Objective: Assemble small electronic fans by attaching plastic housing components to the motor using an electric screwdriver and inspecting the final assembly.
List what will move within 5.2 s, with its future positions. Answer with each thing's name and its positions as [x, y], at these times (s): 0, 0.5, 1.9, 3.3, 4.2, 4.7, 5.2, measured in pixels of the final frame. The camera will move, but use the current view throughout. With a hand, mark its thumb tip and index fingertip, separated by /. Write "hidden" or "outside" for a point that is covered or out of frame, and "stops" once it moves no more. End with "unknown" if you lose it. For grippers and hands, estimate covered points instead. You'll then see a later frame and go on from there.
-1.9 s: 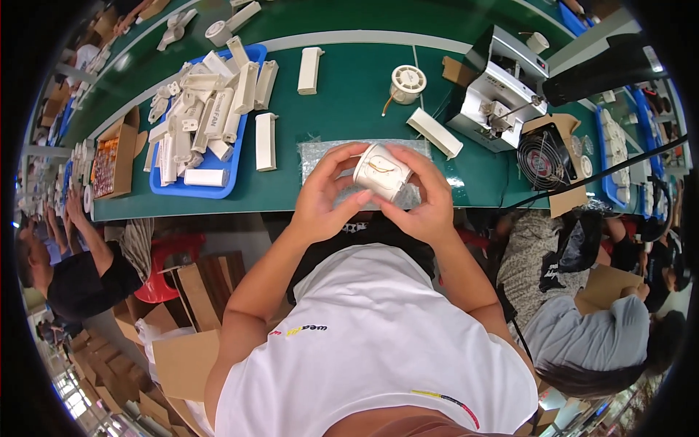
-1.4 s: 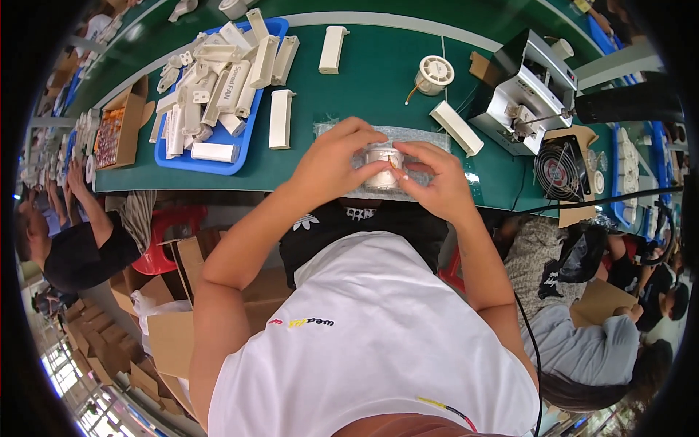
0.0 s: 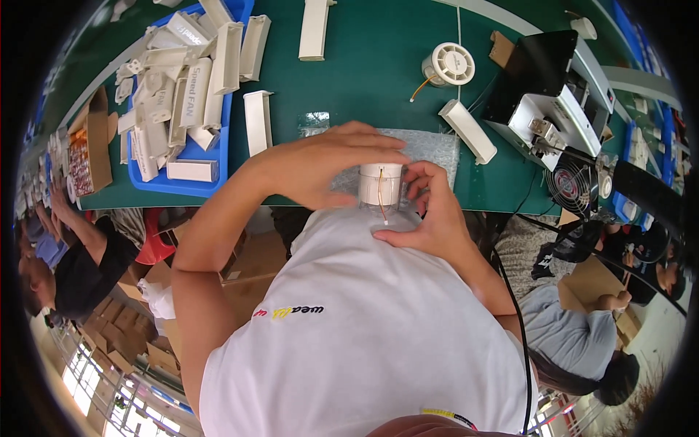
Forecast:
white cylindrical fan head with wire: [380, 185] [414, 193] [418, 230] [416, 239] [384, 158] [402, 157] [347, 150]
left hand: [350, 196]/[401, 157] [385, 223]/[408, 157] [389, 261]/[410, 192] [379, 270]/[400, 218] [391, 171]/[406, 133] [400, 172]/[401, 137] [353, 143]/[348, 121]
right hand: [384, 234]/[409, 168] [412, 222]/[432, 170] [418, 246]/[431, 214] [407, 261]/[420, 223] [545, 196]/[587, 198] [635, 209]/[666, 244] [457, 155]/[469, 130]

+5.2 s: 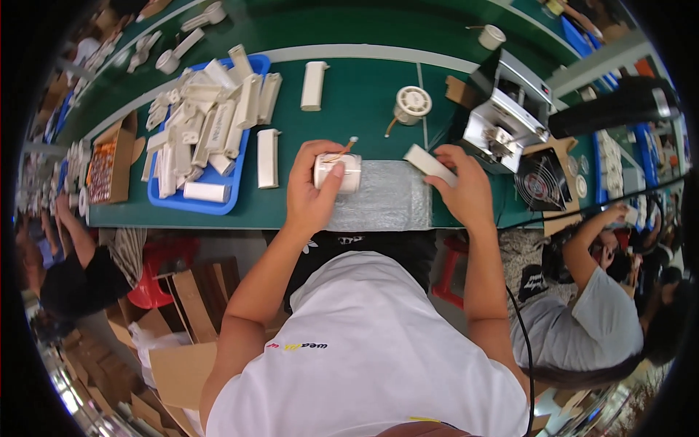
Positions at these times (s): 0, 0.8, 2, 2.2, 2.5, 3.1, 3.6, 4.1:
white cylindrical fan head with wire: [337, 173] [366, 202] [388, 202] [392, 196] [381, 195] [378, 193] [382, 190] [387, 191]
white plastic handle housing: [430, 166] [434, 177] [413, 195] [398, 188] [403, 195] [388, 175] [402, 176] [414, 182]
black electric screwdriver: [609, 109] [609, 109] [609, 109] [609, 109] [609, 109] [609, 109] [626, 149] [569, 156]
left hand: [342, 167]/[338, 149] [376, 206]/[372, 178] [404, 215]/[398, 177] [404, 207]/[395, 172] [380, 209]/[379, 188] [367, 170]/[363, 173] [370, 166]/[370, 172] [375, 167]/[377, 172]
right hand: [431, 180]/[437, 156] [427, 193]/[433, 152] [383, 210]/[398, 182] [378, 202]/[387, 175] [384, 209]/[393, 179] [460, 190]/[508, 160] [654, 137]/[658, 131] [653, 171]/[596, 98]

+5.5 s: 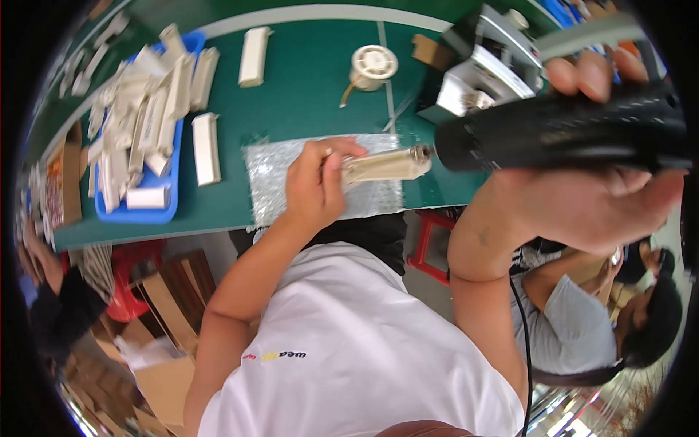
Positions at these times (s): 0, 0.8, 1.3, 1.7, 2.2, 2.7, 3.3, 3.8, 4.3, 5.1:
white cylindrical fan head with wire: [347, 175] [348, 173] [346, 172] [350, 170] [343, 170] [350, 168] [354, 169] [356, 170] [340, 158] outside
white plastic handle housing: [384, 166] [386, 160] [385, 160] [383, 157] [364, 147] [386, 155] [391, 158] [391, 160] [378, 130] outside
black electric screwdriver: [557, 133] [583, 167] [547, 156] [560, 138] [595, 84] [580, 147] [547, 140] [548, 147] [594, 127] [589, 72]
left hand: [336, 150]/[338, 151] [333, 146]/[337, 150] [337, 145]/[337, 151] [337, 143]/[339, 150] [320, 141]/[327, 146] [336, 143]/[340, 146] [344, 145]/[348, 149] [345, 146]/[346, 151] [339, 129]/[342, 127] outside

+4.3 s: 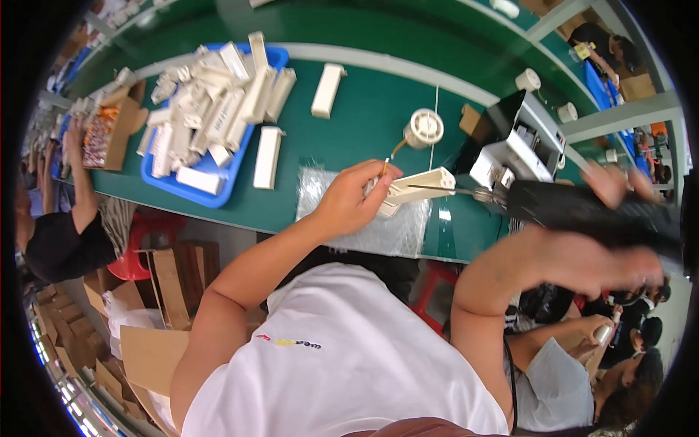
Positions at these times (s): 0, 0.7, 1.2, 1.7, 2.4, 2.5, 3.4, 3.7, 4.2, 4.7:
white cylindrical fan head with wire: [382, 200] [374, 11] [374, 11] [374, 11] [374, 11] [374, 11] hidden hidden hidden hidden
white plastic handle housing: [421, 186] [344, 2] [344, 2] [344, 2] [344, 2] [344, 2] hidden hidden hidden hidden
black electric screwdriver: [590, 213] [603, 166] stops
white cylindrical fan head with wire: hidden [572, 173] [572, 173] [580, 175] [440, 225] [431, 220] [400, 212] stops
left hand: [389, 176]/[391, 175] [348, 2]/[346, 7] [375, 21]/[378, 21] [398, 57]/[399, 44] [411, 243]/[425, 188] [406, 237]/[417, 184] [388, 234]/[387, 189] [389, 236]/[385, 189] stops
right hand: [657, 270]/[631, 177] [609, 332]/[618, 307] [550, 168]/[566, 154] [564, 169]/[575, 160] [420, 240]/[441, 193] [414, 233]/[434, 189] [396, 232]/[414, 186] stops

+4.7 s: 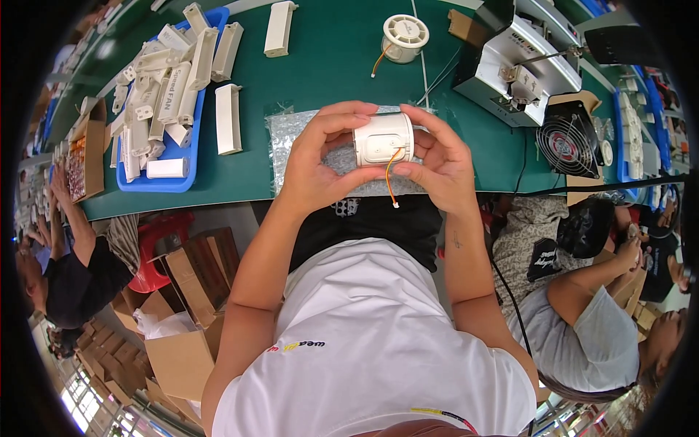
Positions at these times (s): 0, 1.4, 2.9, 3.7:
white cylindrical fan head with wire: [383, 140] [336, 107] [379, 151] [383, 174]
left hand: [385, 175]/[365, 121] [289, 97]/[356, 100] [399, 197]/[330, 135] [390, 192]/[385, 125]

